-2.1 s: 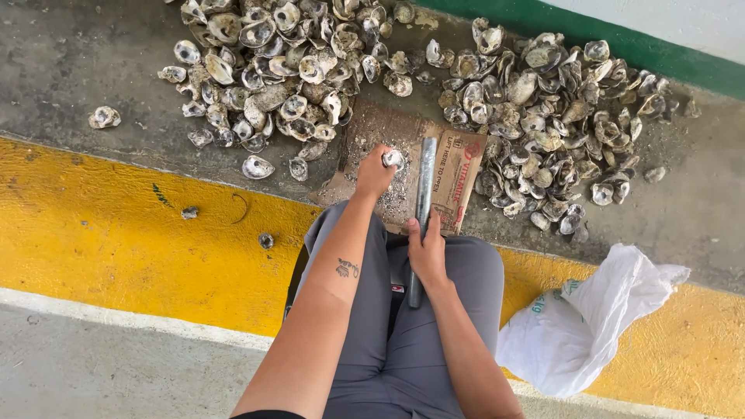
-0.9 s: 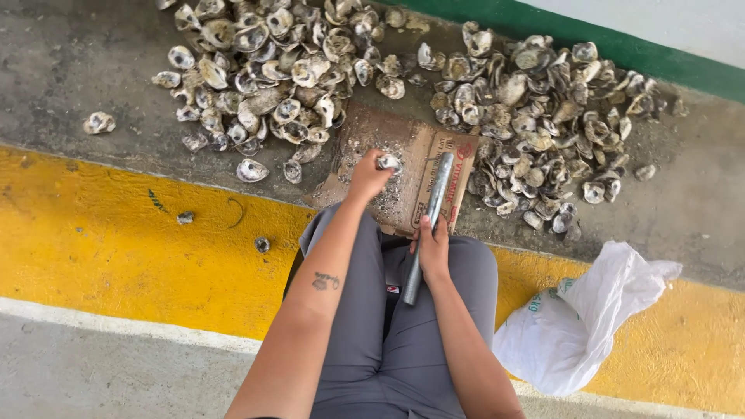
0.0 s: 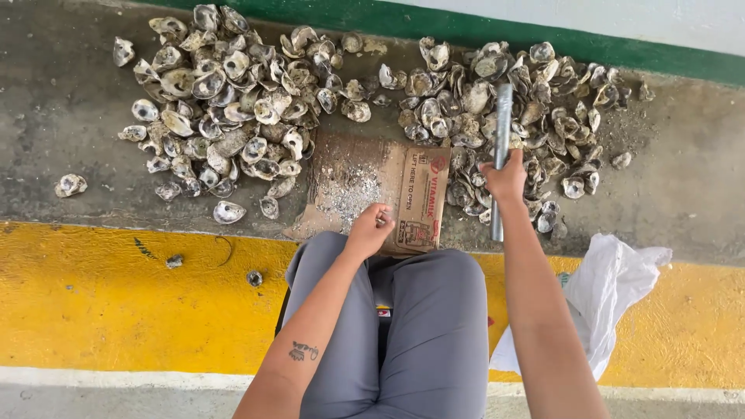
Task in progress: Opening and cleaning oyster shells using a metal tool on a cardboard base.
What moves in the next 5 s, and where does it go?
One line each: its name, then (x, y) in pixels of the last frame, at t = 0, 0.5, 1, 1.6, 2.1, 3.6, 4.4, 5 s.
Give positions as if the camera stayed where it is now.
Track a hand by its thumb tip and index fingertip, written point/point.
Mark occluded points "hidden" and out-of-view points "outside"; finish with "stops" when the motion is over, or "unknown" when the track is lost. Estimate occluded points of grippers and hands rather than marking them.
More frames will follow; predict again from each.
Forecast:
metal pipe: (501, 162) (505, 154) (458, 198) (405, 254) (387, 253) stops
dark gray oyster shell: hidden hidden (423, 174) (355, 175) (339, 181) (363, 195) stops
left hand: (393, 223)/(390, 210) (402, 224)/(400, 212) (414, 189)/(418, 169) (354, 187)/(345, 171) (343, 188)/(332, 174) (375, 207)/(357, 194) stops
right hand: (482, 166)/(501, 156) (482, 160)/(497, 150) (431, 198)/(447, 191) (396, 235)/(394, 233) (376, 241)/(378, 236) (376, 242)/(385, 231) stops

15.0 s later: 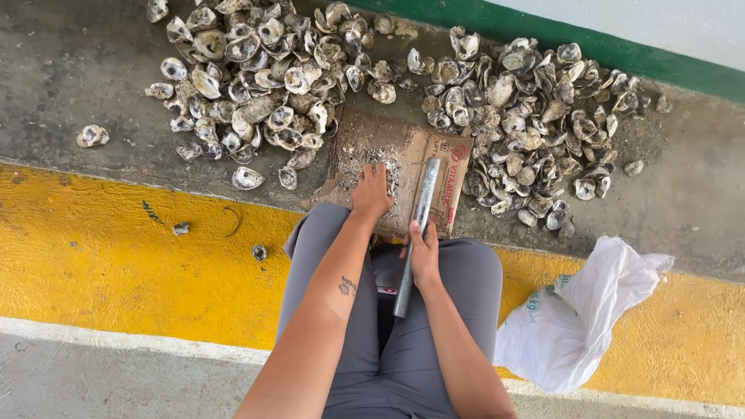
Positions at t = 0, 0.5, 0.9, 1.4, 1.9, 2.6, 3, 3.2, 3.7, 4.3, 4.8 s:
metal pipe: (417, 237) (435, 241) (544, 199) (522, 173) (506, 173) (441, 153) (439, 175) (437, 208) (411, 234) (405, 234) (417, 233)
rounded gray oyster shell: hidden hidden hidden hidden (474, 187) (429, 196) (401, 185) (370, 167) (368, 171) (383, 176) (387, 173)
small metal nail: hidden hidden (367, 200) (366, 203) (383, 206) hidden hidden hidden hidden hidden hidden
left hand: (393, 200)/(381, 169) (344, 111)/(286, 94) (381, 202)/(366, 173) (380, 203)/(370, 174) (396, 211)/(390, 194) (408, 196)/(404, 187) (392, 184)/(398, 184) (378, 167)/(383, 166) (373, 184)/(366, 159) (377, 189)/(371, 177) (391, 185)/(379, 164)
right hand: (413, 220)/(411, 226) (436, 219)/(426, 220) (524, 199)/(547, 188) (507, 171)/(529, 165) (492, 174)/(508, 163) (437, 188)/(453, 172) (419, 180)/(436, 173) (430, 194)/(429, 196) (400, 223)/(417, 204) (392, 222)/(411, 203) (409, 221)/(424, 202)

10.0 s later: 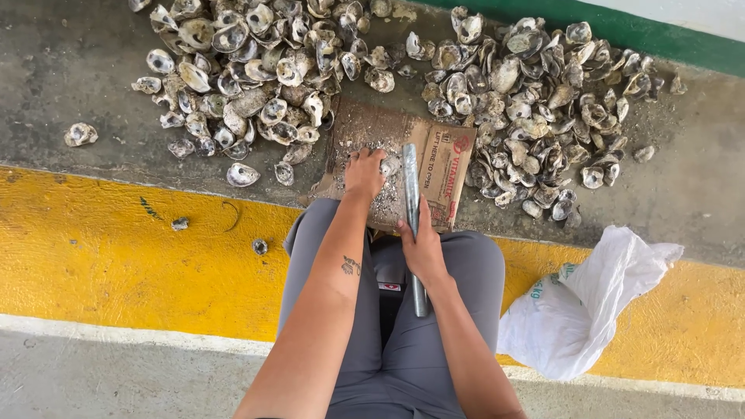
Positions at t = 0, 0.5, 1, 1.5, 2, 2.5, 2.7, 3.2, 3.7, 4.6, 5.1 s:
metal pipe: (416, 229) (415, 239) (436, 230) (575, 173) (556, 152) (528, 143) (483, 166) (446, 227) (424, 233) (403, 227) (406, 229)
rounded gray oyster shell: (389, 165) (390, 167) (350, 99) hidden hidden hidden hidden hidden hidden hidden hidden
cream oyster shell: hidden hidden hidden hidden hidden (473, 144) (455, 157) (403, 159) (382, 152) (377, 158) (381, 161)
small metal nail: hidden hidden hidden (377, 167) (380, 174) (387, 180) (391, 182) (400, 189) (371, 158) hidden hidden
left hand: (380, 179)/(382, 158) (379, 180)/(382, 160) (371, 135)/(353, 121) (387, 169)/(378, 145) (388, 177)/(386, 161) (452, 176)/(443, 155) (440, 165)/(437, 144) (388, 162)/(391, 169) (377, 159)/(370, 140) (375, 166)/(370, 157) (374, 169)/(370, 159)
right hand: (402, 223)/(425, 196) (402, 226)/(419, 204) (428, 215)/(441, 197) (555, 171)/(573, 162) (539, 147)/(562, 141) (484, 164)/(509, 154) (450, 186)/(471, 178) (432, 213)/(444, 198) (412, 217)/(414, 218) (398, 209)/(415, 191) (393, 213)/(398, 199)

